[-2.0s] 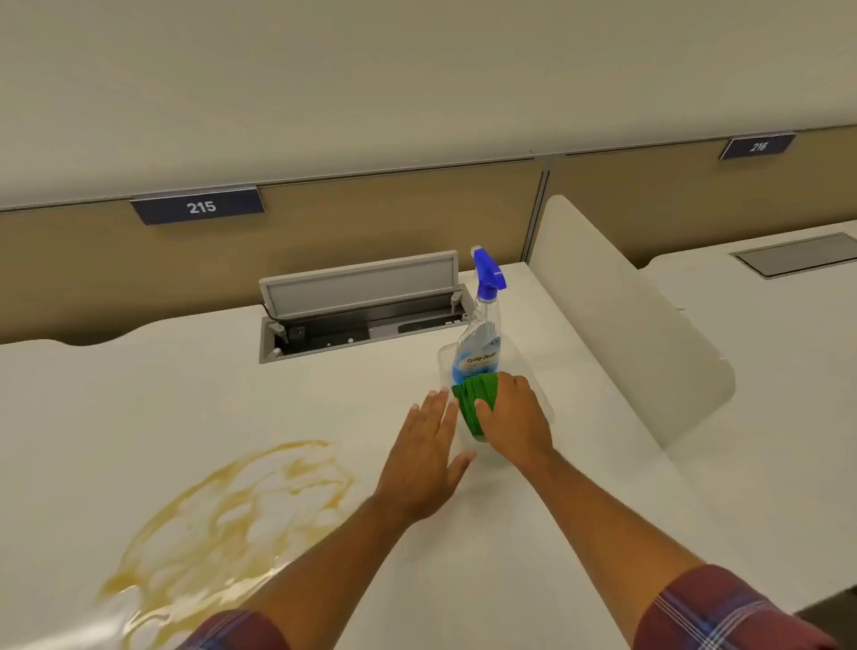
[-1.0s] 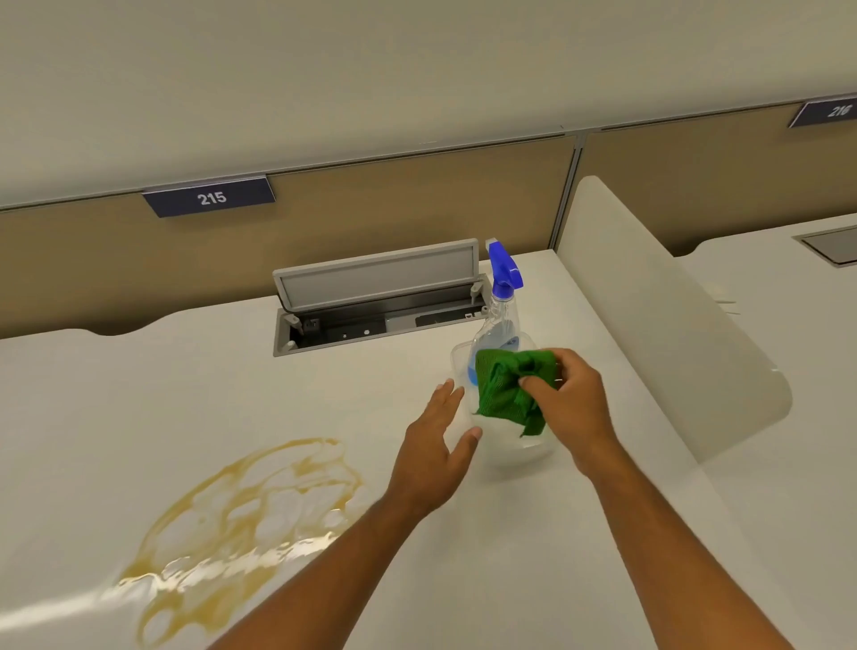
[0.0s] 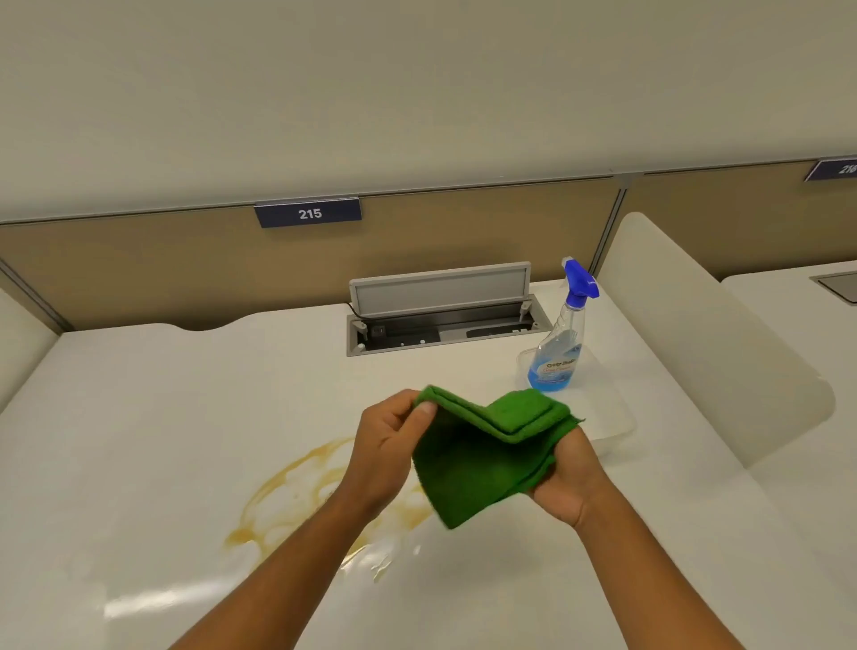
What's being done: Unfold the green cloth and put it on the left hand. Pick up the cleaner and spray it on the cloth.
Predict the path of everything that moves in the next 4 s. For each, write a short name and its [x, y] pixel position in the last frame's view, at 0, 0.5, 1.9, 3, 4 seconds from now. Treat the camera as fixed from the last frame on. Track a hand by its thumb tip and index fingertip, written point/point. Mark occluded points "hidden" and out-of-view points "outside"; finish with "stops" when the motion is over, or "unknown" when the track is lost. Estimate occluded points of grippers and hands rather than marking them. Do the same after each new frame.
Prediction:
green cloth: [485, 449] [404, 472] [281, 500] [366, 459] hidden
spray bottle with blue nozzle: [562, 342] [562, 342] [562, 342] [562, 342] [459, 500]
left hand: [428, 403]/[452, 404] [410, 399]/[431, 411] [282, 345]/[294, 392] [369, 327]/[383, 358] unknown
right hand: [530, 405]/[495, 412] [418, 420]/[438, 369] [342, 481]/[335, 484] [556, 309]/[604, 292] [392, 440]/[377, 424]

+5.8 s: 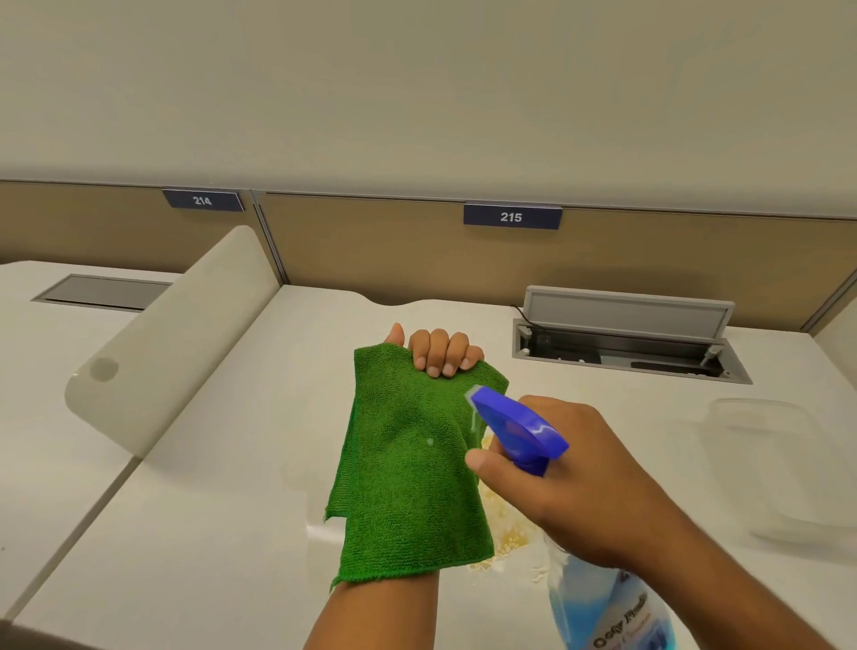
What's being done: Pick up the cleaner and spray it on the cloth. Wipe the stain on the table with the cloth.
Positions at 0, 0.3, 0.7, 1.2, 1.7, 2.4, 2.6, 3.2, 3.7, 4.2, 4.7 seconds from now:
green cloth: hidden hidden hidden [471, 485] [508, 509] [518, 510] [518, 503] [488, 506] [589, 536] [605, 501] [591, 522]
spray bottle with blue nozzle: [589, 570] [572, 593] [605, 592] [694, 477] [703, 410] [695, 401] stops
right hand: [475, 448]/[513, 467] [456, 501]/[498, 505] [516, 488]/[524, 482] [688, 415]/[691, 400] [707, 352]/[714, 355] [731, 387]/[769, 363] [720, 414]/[727, 409] [551, 440]/[497, 439] [676, 490]/[609, 476] [569, 536]/[571, 494] [554, 511]/[585, 488]

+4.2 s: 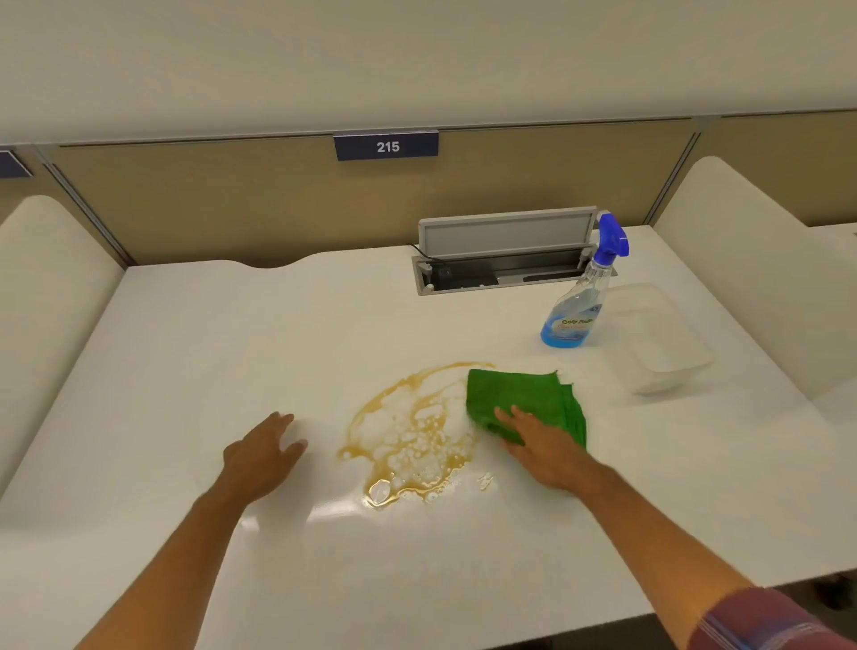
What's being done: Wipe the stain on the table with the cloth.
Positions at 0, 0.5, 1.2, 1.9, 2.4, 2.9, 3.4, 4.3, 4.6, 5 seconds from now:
green cloth: [526, 403] [519, 425] [506, 425] [467, 394] [478, 375] [436, 425] [391, 394] [366, 419] [343, 496] [455, 455]
left hand: [299, 441]/[288, 419] [306, 460]/[292, 420] [302, 467]/[290, 421] [301, 469]/[289, 422] [290, 465]/[274, 423] [210, 472]/[187, 431] stops
right hand: [503, 442]/[498, 407] [487, 426]/[508, 398] [464, 439]/[477, 397] [433, 414]/[440, 374] [436, 377]/[457, 347] [395, 435]/[411, 394] [343, 398]/[369, 363] [310, 435]/[335, 391] [290, 522]/[308, 463] [406, 454]/[433, 414]

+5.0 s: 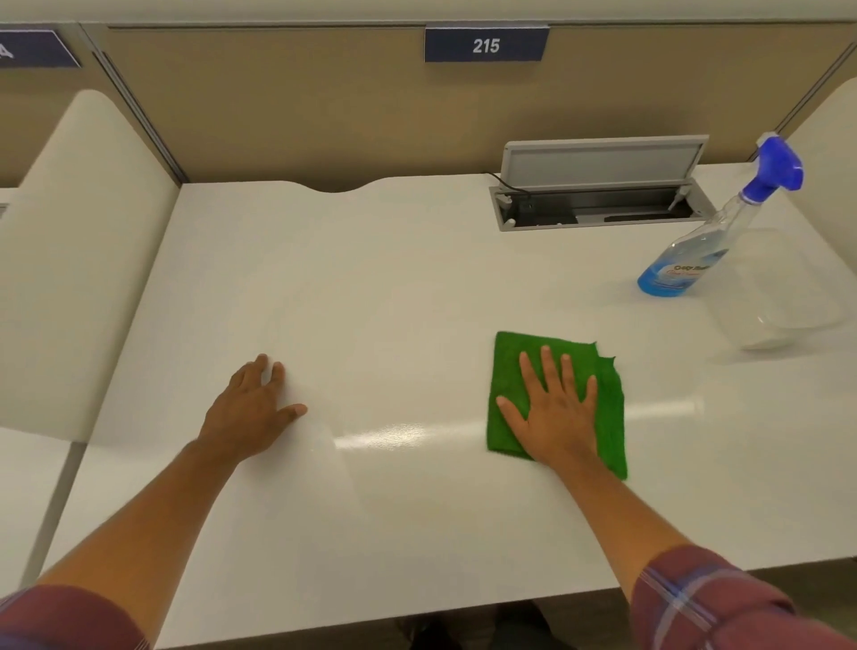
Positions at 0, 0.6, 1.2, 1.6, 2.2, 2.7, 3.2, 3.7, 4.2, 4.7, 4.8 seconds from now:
green cloth: [557, 402] [469, 465] [625, 453] [476, 451] [607, 445] [641, 370] [623, 388] [544, 310] [536, 374] [429, 333] [413, 363]
left hand: [300, 402]/[272, 361] [300, 404]/[273, 363] [300, 405]/[274, 364] [300, 405]/[274, 366] [337, 409]/[316, 362] [432, 409]/[419, 369] [434, 407]/[421, 371] [446, 403]/[434, 371] [388, 404]/[375, 372] [339, 402]/[325, 370] [332, 402]/[316, 369]
right hand: [504, 397]/[529, 358] [416, 489]/[427, 429] [567, 440]/[596, 402] [420, 463]/[442, 409] [554, 452]/[568, 401] [585, 368]/[600, 331] [577, 402]/[581, 356] [495, 317]/[505, 283] [492, 397]/[495, 349] [378, 352]/[390, 311] [363, 386]/[372, 339]

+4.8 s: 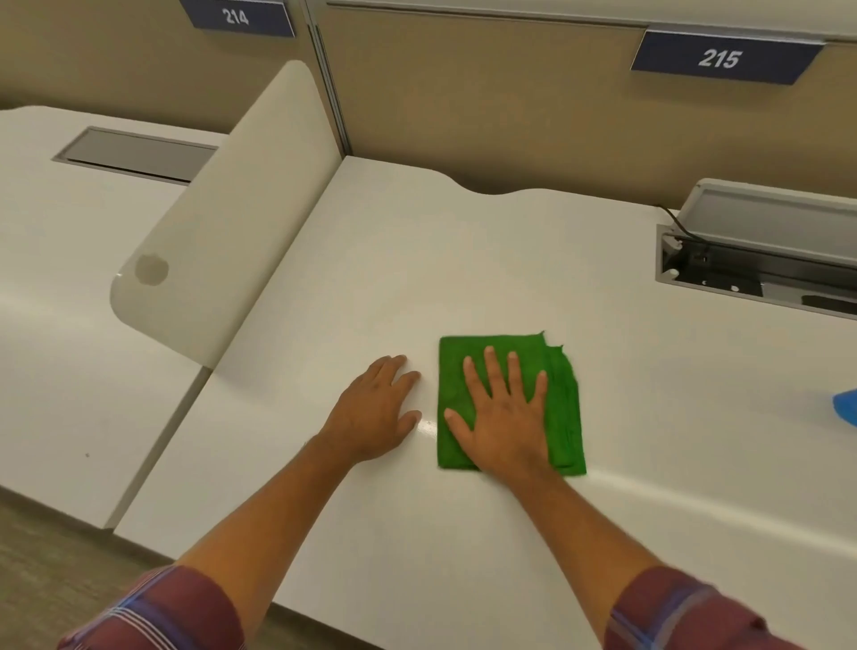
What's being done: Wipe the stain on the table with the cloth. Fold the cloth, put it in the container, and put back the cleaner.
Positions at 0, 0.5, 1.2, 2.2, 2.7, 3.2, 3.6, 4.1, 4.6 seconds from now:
green cloth: [509, 403] [562, 391] [452, 459] [534, 520] [544, 543] [605, 519] [601, 517] [703, 579] outside
left hand: [416, 413]/[411, 373] [397, 414]/[395, 375] [386, 413]/[381, 359] [485, 531]/[483, 462] [479, 501]/[483, 499] [552, 462]/[550, 476] [579, 492]/[574, 480] [644, 514]/[659, 513] outside
right hand: [451, 409]/[474, 361] [501, 381]/[532, 343] [391, 473]/[413, 415] [574, 556]/[578, 507] [601, 536]/[604, 531] [652, 477]/[657, 475] [604, 552]/[609, 470] [752, 563]/[709, 535] outside

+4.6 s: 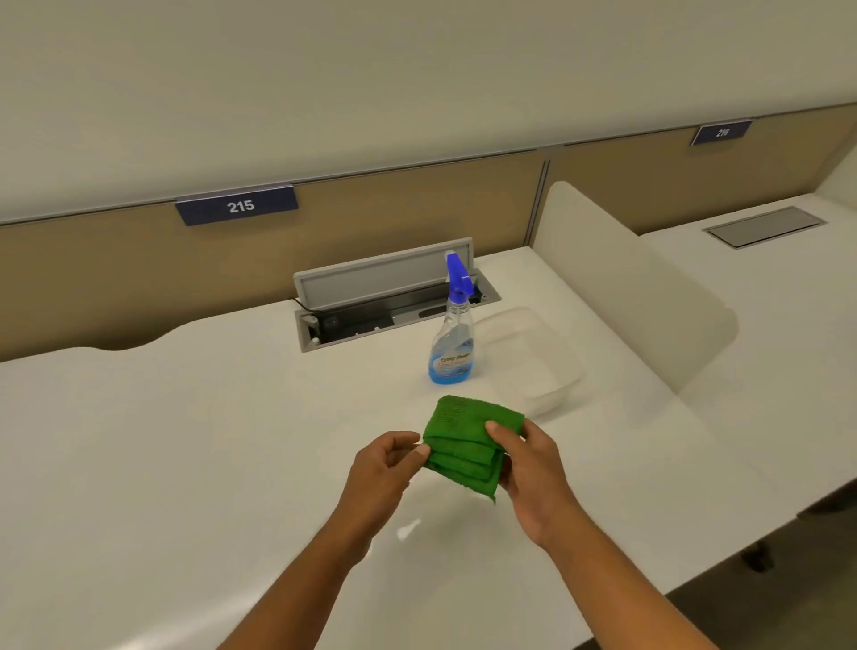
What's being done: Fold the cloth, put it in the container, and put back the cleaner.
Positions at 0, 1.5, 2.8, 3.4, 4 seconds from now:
green cloth: [469, 441] [537, 368] [567, 354] stops
spray bottle with blue nozzle: [454, 335] [454, 335] [527, 274] [515, 313] [517, 309]
left hand: [424, 448]/[425, 441] [449, 485]/[427, 446] [436, 477]/[415, 433] stops
right hand: [488, 429]/[484, 418] [498, 368]/[511, 350] [519, 263]/[546, 246] [505, 302]/[526, 285] [493, 349]/[525, 324]

